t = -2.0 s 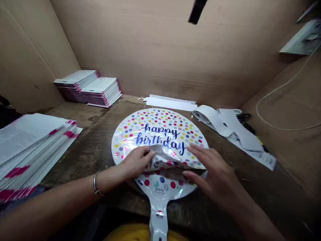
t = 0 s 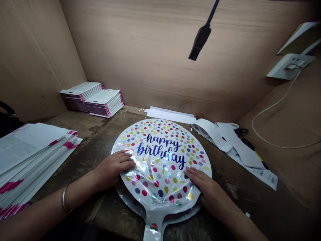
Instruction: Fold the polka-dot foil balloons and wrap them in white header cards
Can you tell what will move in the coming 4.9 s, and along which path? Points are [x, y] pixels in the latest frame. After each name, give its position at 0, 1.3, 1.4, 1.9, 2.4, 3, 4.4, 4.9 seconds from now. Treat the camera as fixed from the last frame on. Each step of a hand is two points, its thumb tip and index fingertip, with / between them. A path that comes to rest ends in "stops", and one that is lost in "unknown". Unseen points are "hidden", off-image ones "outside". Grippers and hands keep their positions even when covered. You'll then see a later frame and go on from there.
polka-dot happy birthday foil balloon: [160, 163] [159, 143] [160, 144] [157, 144] [157, 145] [164, 147] [155, 189] [160, 152]
left hand: [125, 170]/[135, 167] [126, 139]/[122, 142] [125, 140]/[121, 143] [154, 162]/[159, 148] [162, 174]/[166, 160] [111, 150]/[105, 138] [138, 187]/[145, 181] unknown
right hand: [199, 193]/[185, 173] [195, 152]/[197, 159] [195, 153]/[197, 160] [196, 154]/[197, 160] [199, 177]/[202, 164] [175, 174]/[172, 161] [190, 188]/[179, 170] [183, 160]/[180, 165]

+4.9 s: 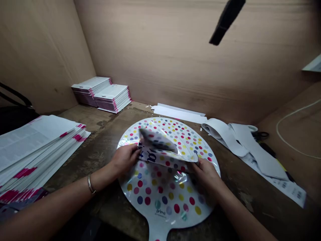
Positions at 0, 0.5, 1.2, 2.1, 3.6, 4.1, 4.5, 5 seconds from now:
polka-dot happy birthday foil balloon: [166, 151] [165, 150] [167, 151] [158, 150] [167, 172] [165, 157] [163, 159] [167, 158]
right hand: [190, 162]/[187, 166] [186, 154]/[190, 163] [187, 156]/[191, 159] [169, 161]/[167, 150] [189, 185]/[179, 177] [186, 169]/[189, 181] [182, 163]/[184, 169] [183, 163]/[184, 168]

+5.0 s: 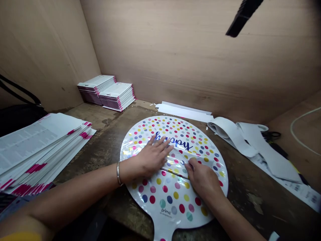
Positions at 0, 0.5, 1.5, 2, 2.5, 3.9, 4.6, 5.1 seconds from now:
polka-dot happy birthday foil balloon: [173, 157] [181, 158] [172, 178] [174, 164] [172, 161] [169, 178] [191, 177] [206, 176]
white header card sleeve: [40, 137] [40, 137] [40, 137] [40, 137] [40, 137] [40, 137] [29, 133] [167, 176]
left hand: [163, 158]/[169, 146] [168, 163]/[170, 148] [161, 175]/[168, 173] [157, 169]/[158, 172] [158, 162]/[160, 161] [155, 149]/[153, 155] [66, 148]/[82, 133] [160, 207]/[171, 161]
right hand: [189, 163]/[190, 168] [199, 176]/[203, 164] [187, 177]/[181, 157] [185, 174]/[179, 175] [184, 167]/[182, 166] [176, 177]/[173, 167] unknown

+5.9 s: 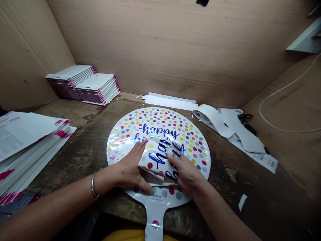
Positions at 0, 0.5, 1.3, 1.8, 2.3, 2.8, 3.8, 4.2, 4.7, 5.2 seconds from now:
polka-dot happy birthday foil balloon: [161, 161] [184, 166] hidden hidden hidden hidden hidden hidden hidden hidden
white header card sleeve: [138, 159] [150, 163] [157, 174] [159, 159] stops
left hand: [150, 192]/[152, 144] [150, 190]/[159, 145] [151, 201]/[168, 162] [156, 183]/[163, 170] [151, 185]/[157, 168] stops
right hand: [166, 153]/[165, 148] [187, 160]/[186, 159] [173, 166]/[171, 169] [173, 172]/[167, 168] [162, 174]/[159, 176] [158, 177]/[154, 179] [163, 174]/[159, 176] [153, 173]/[152, 176] [164, 175]/[161, 177] [163, 178]/[161, 182]

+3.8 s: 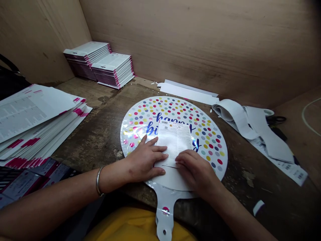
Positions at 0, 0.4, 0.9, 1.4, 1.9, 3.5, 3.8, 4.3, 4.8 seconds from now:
white header card sleeve: [174, 153] [174, 150] [176, 153] [175, 152] [175, 151] [183, 159] [183, 158] [181, 154] [183, 151]
left hand: [163, 174]/[169, 158] [163, 173]/[170, 159] [163, 173]/[169, 157] [163, 173]/[169, 157] [162, 173]/[169, 158] [161, 173]/[170, 160] [162, 192]/[171, 161] [167, 179]/[167, 178] [162, 165]/[163, 147]
right hand: [176, 165]/[172, 166] [166, 163]/[164, 165] [178, 167]/[174, 168] [176, 169]/[173, 173] [172, 166]/[169, 170] unknown

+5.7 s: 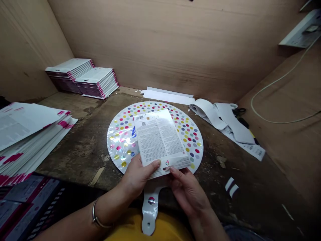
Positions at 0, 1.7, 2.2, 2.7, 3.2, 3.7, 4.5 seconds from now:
polka-dot happy birthday foil balloon: [126, 137] [126, 137] [126, 137] [126, 137] [126, 137] [156, 136] [156, 130]
white header card sleeve: [160, 144] [149, 133] [93, 69] [94, 73] stops
left hand: [162, 159]/[160, 151] [142, 144]/[148, 137] [98, 79]/[96, 75] unknown

